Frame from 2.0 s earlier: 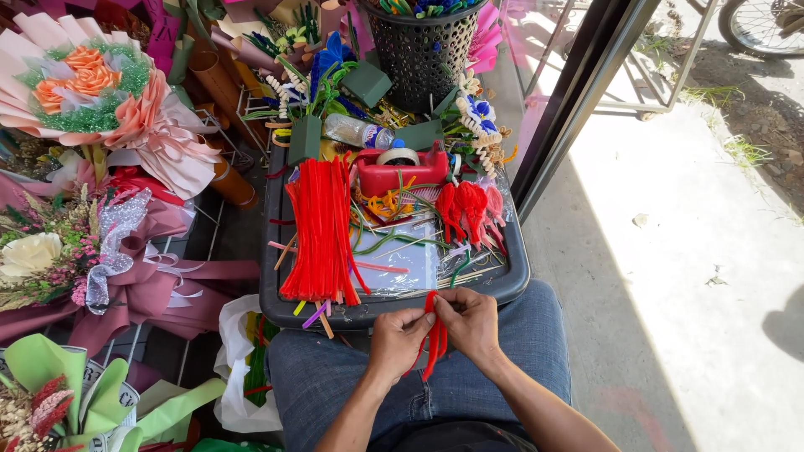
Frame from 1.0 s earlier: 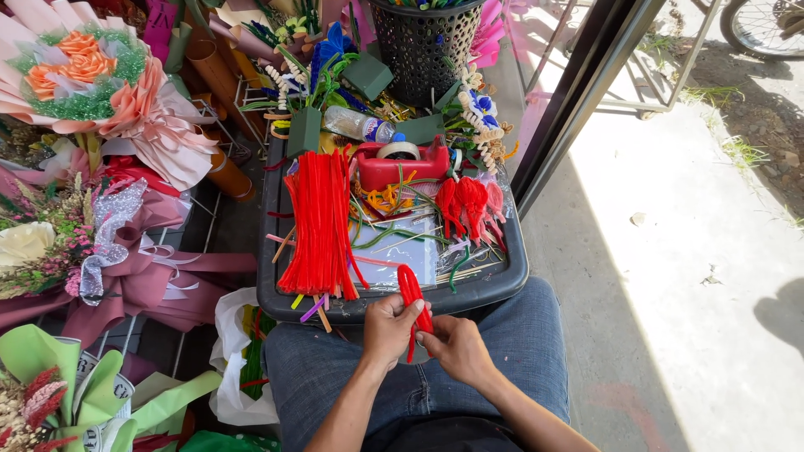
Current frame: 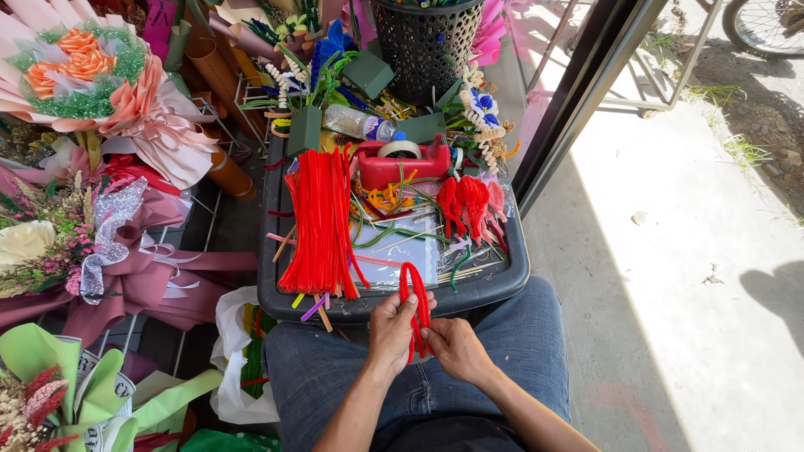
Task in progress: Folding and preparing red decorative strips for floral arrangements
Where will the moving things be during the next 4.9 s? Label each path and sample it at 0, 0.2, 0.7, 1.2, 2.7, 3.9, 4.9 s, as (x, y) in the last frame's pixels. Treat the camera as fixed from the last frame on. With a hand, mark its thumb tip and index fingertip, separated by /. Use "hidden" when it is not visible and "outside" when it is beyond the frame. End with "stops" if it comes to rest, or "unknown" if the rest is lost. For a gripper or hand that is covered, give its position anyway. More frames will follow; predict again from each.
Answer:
folded red pipe cleaner: (418, 305) (417, 305) (412, 295) (425, 313) (419, 317) (461, 353) (460, 337)
folded red pipe cleaner: (408, 305) (408, 305) (402, 293) (421, 320) hidden (445, 344) (434, 337)
left hand: (415, 297)/(422, 287) (412, 295)/(418, 282) (407, 293)/(409, 279) (401, 302)/(408, 303) (414, 313)/(418, 326) (432, 310)/(429, 302) (429, 308)/(429, 289)
right hand: (423, 330)/(431, 351) (419, 328)/(436, 348) (415, 334)/(422, 349) (448, 335)/(448, 351) (434, 323)/(430, 324) (433, 308)/(427, 318) (430, 313)/(426, 299)

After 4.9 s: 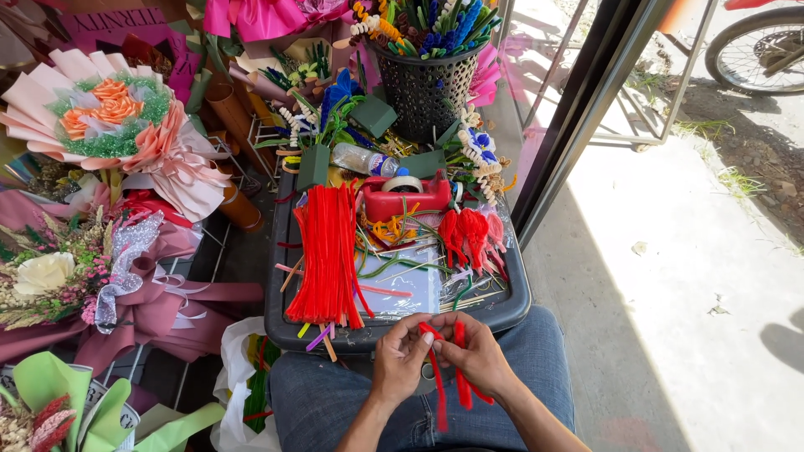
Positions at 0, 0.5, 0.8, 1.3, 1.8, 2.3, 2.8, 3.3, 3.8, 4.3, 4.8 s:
folded red pipe cleaner: (461, 364) (451, 367) (460, 361) (457, 351) (471, 346) (479, 339) (484, 334) (485, 336) (481, 339) (485, 338) (443, 369)
folded red pipe cleaner: (436, 364) (424, 358) (408, 361) (434, 351) (442, 341) (447, 342) (446, 345) (447, 361) (449, 347) (450, 348) (444, 352)
left hand: (431, 335)/(431, 317) (420, 325)/(420, 319) (407, 324)/(409, 319) (423, 330)/(422, 326) (427, 353)/(436, 350) (442, 359)/(444, 348) (435, 363)/(448, 367) (441, 377)/(458, 383) (445, 363)/(449, 373) (444, 365)/(447, 372) (419, 379)/(418, 365)
right hand: (432, 340)/(428, 326) (450, 326)/(426, 341) (446, 338)/(439, 347) (428, 338)/(425, 347) (443, 337)/(431, 329) (457, 323)/(448, 327) (467, 313)/(453, 317) (462, 325)/(450, 333) (451, 329)/(442, 334) (454, 335)/(444, 336) (445, 354)/(437, 349)

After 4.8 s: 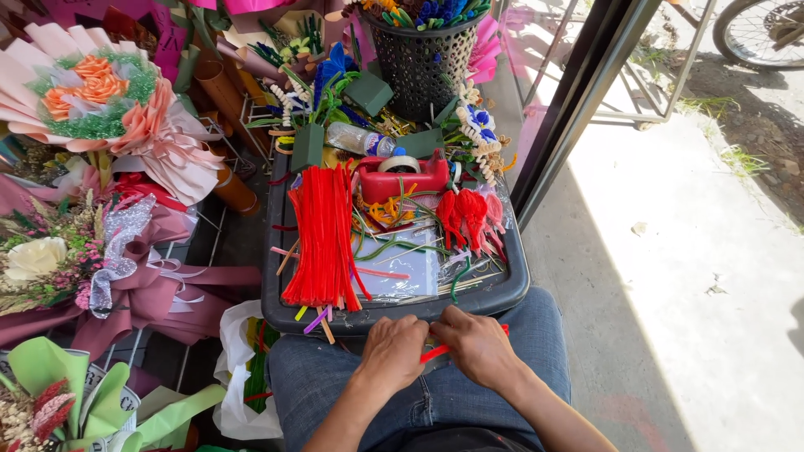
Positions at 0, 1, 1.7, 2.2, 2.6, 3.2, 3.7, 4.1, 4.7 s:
folded red pipe cleaner: (442, 350) (463, 326) (417, 328) (426, 342) (437, 326) (477, 329) (451, 315) (450, 325) (439, 323)
folded red pipe cleaner: (443, 334) (433, 341) (410, 307) (418, 321) (421, 323) (396, 354) hidden hidden hidden
left hand: (418, 360)/(417, 346) (436, 335)/(443, 346) (419, 314)/(417, 305) (410, 314)/(416, 319) (409, 302)/(423, 302) (389, 313)/(406, 318) (448, 330)/(447, 338) (440, 344)/(437, 347) (425, 337)/(426, 344)
right hand: (444, 336)/(437, 331) (435, 315)/(435, 327) (427, 334)/(428, 308) (434, 346)/(420, 322) (435, 317)/(424, 320) (469, 296)/(442, 297) (463, 306)/(448, 280) (465, 304)/(456, 301) (475, 297)/(472, 287)

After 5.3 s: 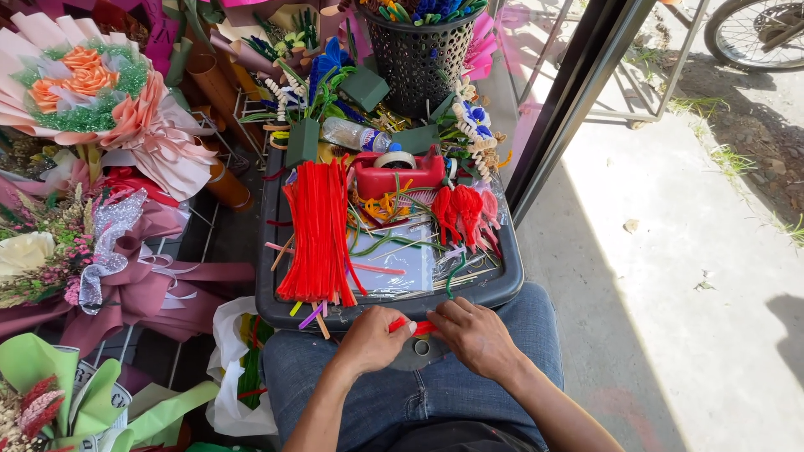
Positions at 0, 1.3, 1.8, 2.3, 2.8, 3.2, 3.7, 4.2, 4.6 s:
folded red pipe cleaner: (417, 328) (429, 319) (421, 314) (431, 319) (426, 328) (426, 326) (419, 318) (425, 328) (418, 330)
folded red pipe cleaner: hidden (417, 338) (416, 338) (419, 342) (395, 328) (400, 328) (396, 331) (405, 336) (396, 331)
left hand: (417, 324)/(415, 339) (440, 332)/(413, 352) (431, 338)/(432, 344) (439, 339)/(434, 352) (421, 317)/(421, 318) (419, 316)/(424, 319) (412, 317)/(417, 315) (422, 322)/(422, 328) (416, 318)/(426, 322)
right hand: (429, 332)/(430, 314) (432, 312)/(428, 324) (427, 323)/(422, 303) (440, 317)/(430, 307) (437, 323)/(427, 307) (433, 322)/(422, 315) (427, 326)/(415, 317) (428, 333)/(425, 337) (421, 330)/(424, 349)

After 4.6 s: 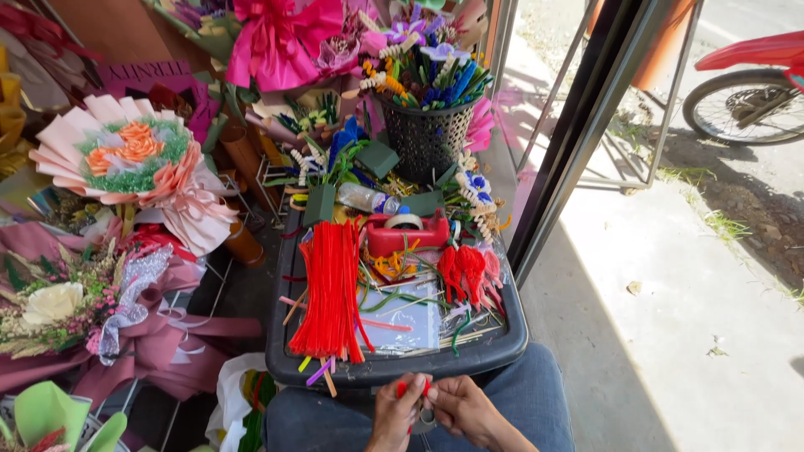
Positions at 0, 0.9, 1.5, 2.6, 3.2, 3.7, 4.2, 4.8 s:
folded red pipe cleaner: (423, 388) (420, 379) hidden hidden (355, 364) (349, 398) (396, 402) (404, 376)
folded red pipe cleaner: (402, 389) (397, 368) hidden hidden hidden (329, 368) (378, 375) (384, 371)
long red pipe cleaner: hidden hidden hidden (354, 290) (332, 308) (354, 380) (455, 394) (462, 375)
long red pipe cleaner: hidden hidden hidden (373, 295) (398, 288) (354, 287) stops
left hand: (422, 376)/(431, 381) (416, 353)/(431, 364) (355, 307)/(344, 306) (377, 318)/(380, 321) (349, 327)/(354, 331) (347, 358)/(352, 362) (398, 369)/(406, 369) (405, 368)/(410, 366)
right hand: (426, 388)/(429, 408) (422, 387)/(415, 407) (442, 405)/(437, 413) (395, 348)/(394, 342) (409, 332)/(404, 342) (363, 318)/(377, 309) (414, 356)/(408, 360) (430, 370)/(429, 379)

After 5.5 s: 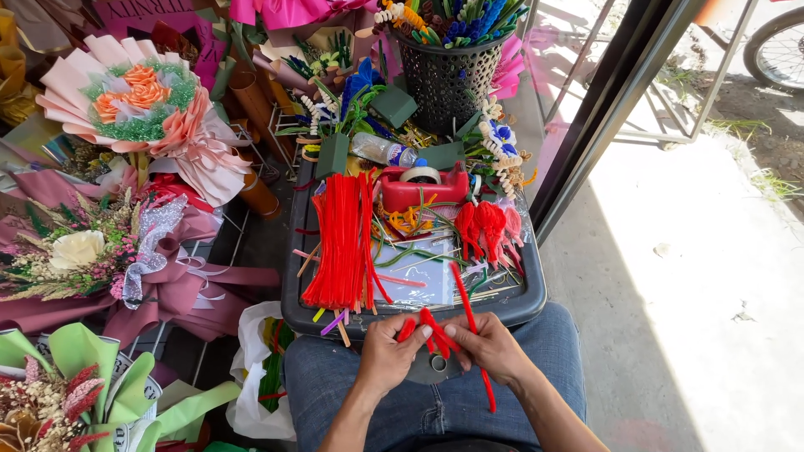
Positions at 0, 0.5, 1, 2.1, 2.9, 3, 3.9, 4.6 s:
folded red pipe cleaner: (433, 330) (437, 333) (433, 330) (434, 351) (420, 347) (419, 343) (432, 341) (442, 353)
folded red pipe cleaner: (406, 330) (408, 332) (414, 335) (410, 329) (406, 334) (403, 331) (404, 327) (420, 340)
long red pipe cleaner: (474, 335) (472, 330) (475, 331) (469, 342) (471, 340) (469, 340) (437, 321) (430, 328)
left hand: (430, 328)/(433, 328) (430, 329)/(436, 325) (439, 337)/(437, 340) (425, 324)/(425, 341) (428, 330)/(431, 342) (423, 325)/(429, 336) (433, 326)/(428, 312) (440, 339)/(439, 348)

